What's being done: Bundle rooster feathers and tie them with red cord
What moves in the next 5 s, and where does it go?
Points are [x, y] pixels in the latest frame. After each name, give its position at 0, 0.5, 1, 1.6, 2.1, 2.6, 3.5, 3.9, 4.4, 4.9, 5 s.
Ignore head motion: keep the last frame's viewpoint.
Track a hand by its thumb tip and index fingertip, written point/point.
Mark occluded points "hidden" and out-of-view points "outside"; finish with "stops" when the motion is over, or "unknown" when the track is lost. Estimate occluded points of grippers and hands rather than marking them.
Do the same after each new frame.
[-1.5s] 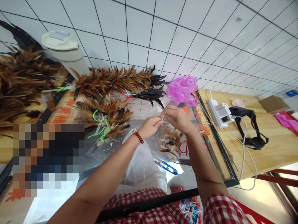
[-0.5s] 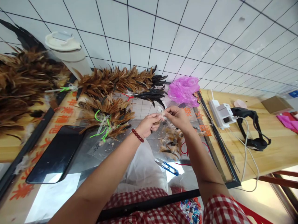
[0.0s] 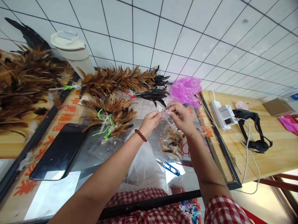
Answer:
small brown and dark feather bundle: [162, 114] [167, 120] [163, 115] [165, 117] [165, 123] [161, 119] [154, 113] [154, 112] [159, 115] [164, 115] [165, 116]
left hand: [165, 113]/[162, 119] [169, 119]/[164, 125] [163, 114]/[160, 119] [164, 114]/[162, 120] [166, 117]/[162, 124] [163, 118]/[164, 122] [158, 109]/[159, 114] [156, 108]/[155, 106] [164, 114]/[162, 113] [167, 117]/[164, 120] [166, 118]/[164, 121]
right hand: [167, 112]/[168, 114] [176, 104]/[175, 108] [172, 119]/[172, 121] [173, 111]/[170, 112] [167, 121]/[167, 126] [164, 121]/[164, 126] [166, 112]/[168, 114] [163, 116]/[161, 116] [163, 114]/[162, 117] [166, 114]/[165, 116] [168, 115]/[167, 117]

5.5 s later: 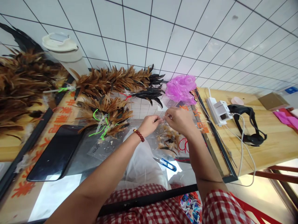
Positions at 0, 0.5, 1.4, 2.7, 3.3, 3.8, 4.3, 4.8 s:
small brown and dark feather bundle: [162, 120] [163, 122] [160, 120] [154, 114] [156, 113] [152, 114] [148, 115] [152, 110]
left hand: [164, 120]/[161, 124] [164, 123]/[162, 128] [162, 115]/[161, 116] [154, 112]/[154, 113] [155, 113]/[156, 113] [151, 110]/[151, 111] [146, 110]/[146, 111] unknown
right hand: [165, 116]/[166, 118] [164, 115]/[165, 117] [164, 114]/[161, 115] [157, 112]/[156, 115] [160, 112]/[159, 113] [157, 118]/[156, 119] [154, 125]/[154, 128] [161, 115]/[157, 112]

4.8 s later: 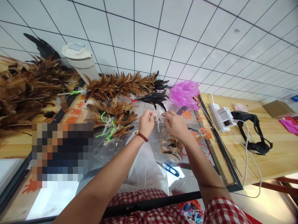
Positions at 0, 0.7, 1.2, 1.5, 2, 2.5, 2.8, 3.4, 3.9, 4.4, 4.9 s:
small brown and dark feather bundle: [157, 114] [162, 108] [162, 98] hidden hidden hidden hidden hidden hidden hidden hidden
clump of loose tan feathers: [170, 145] [170, 145] [170, 145] [170, 145] [170, 145] [172, 138] [171, 130] [173, 127] [172, 124] stops
right hand: [165, 119]/[161, 116] [165, 113]/[164, 115] [162, 109]/[164, 109] unknown

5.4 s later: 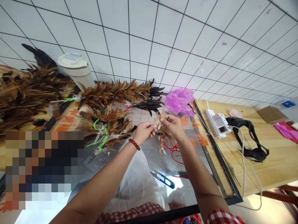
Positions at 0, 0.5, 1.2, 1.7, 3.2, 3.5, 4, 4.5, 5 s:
fan-shaped bunch of tan and black feathers: [159, 122] [158, 123] [150, 117] [152, 118] [158, 122] [155, 118] [157, 119] [154, 116] [148, 113]
left hand: [158, 126]/[157, 130] [159, 125]/[158, 126] [154, 119]/[150, 122] [157, 121]/[154, 123] [161, 128]/[160, 131] [159, 126]/[158, 128] [159, 128]/[159, 131] [158, 125]/[158, 126] [153, 119]/[152, 120]
right hand: [160, 118]/[161, 120] [157, 121]/[160, 122] [170, 120]/[166, 116] [167, 119]/[166, 120] [157, 121]/[157, 122] [164, 117]/[163, 113] [157, 124]/[159, 126] [172, 113]/[171, 113] [169, 116]/[167, 117]

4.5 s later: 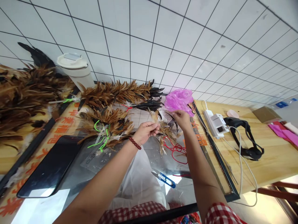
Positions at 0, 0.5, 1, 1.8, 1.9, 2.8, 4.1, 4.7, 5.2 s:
fan-shaped bunch of tan and black feathers: [155, 117] [149, 113] [153, 117] [141, 111] [140, 110] [146, 112] [144, 112] [152, 118] [157, 122]
left hand: [159, 125]/[159, 126] [154, 120]/[153, 120] [158, 123]/[158, 124] [146, 115]/[146, 117] [145, 115]/[146, 117] [149, 118]/[150, 119] [148, 117]/[149, 118] [155, 122]/[155, 125] [157, 126]/[156, 132]
right hand: [172, 113]/[171, 114] [169, 116]/[167, 118] [171, 125]/[166, 121] [183, 122]/[183, 122] [179, 124]/[181, 124] [184, 127]/[184, 128] [171, 124]/[163, 122] [162, 126]/[162, 127] [163, 123]/[163, 123]

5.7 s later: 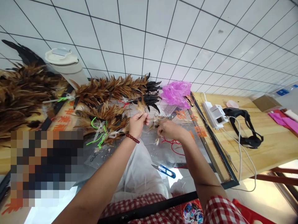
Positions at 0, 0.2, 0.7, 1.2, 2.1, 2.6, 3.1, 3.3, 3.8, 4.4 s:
fan-shaped bunch of tan and black feathers: [142, 108] [149, 111] [152, 115] [153, 112] [157, 116] [146, 107] [146, 106] [148, 108] [154, 112] [149, 111]
left hand: [149, 113]/[149, 116] [155, 117]/[154, 120] [156, 119]/[155, 123] [156, 119]/[155, 122] [160, 122]/[159, 124] [152, 116]/[152, 117] [150, 114]/[150, 117] [153, 115]/[152, 117] [158, 119]/[156, 122] [155, 118]/[153, 121]
right hand: [163, 133]/[161, 137] [165, 123]/[162, 125] [164, 118]/[163, 119] [172, 116]/[171, 118] [157, 120]/[156, 120] [165, 118]/[163, 112] [160, 126]/[160, 128] [163, 116]/[166, 117] [156, 117]/[159, 117] [159, 128]/[157, 122]

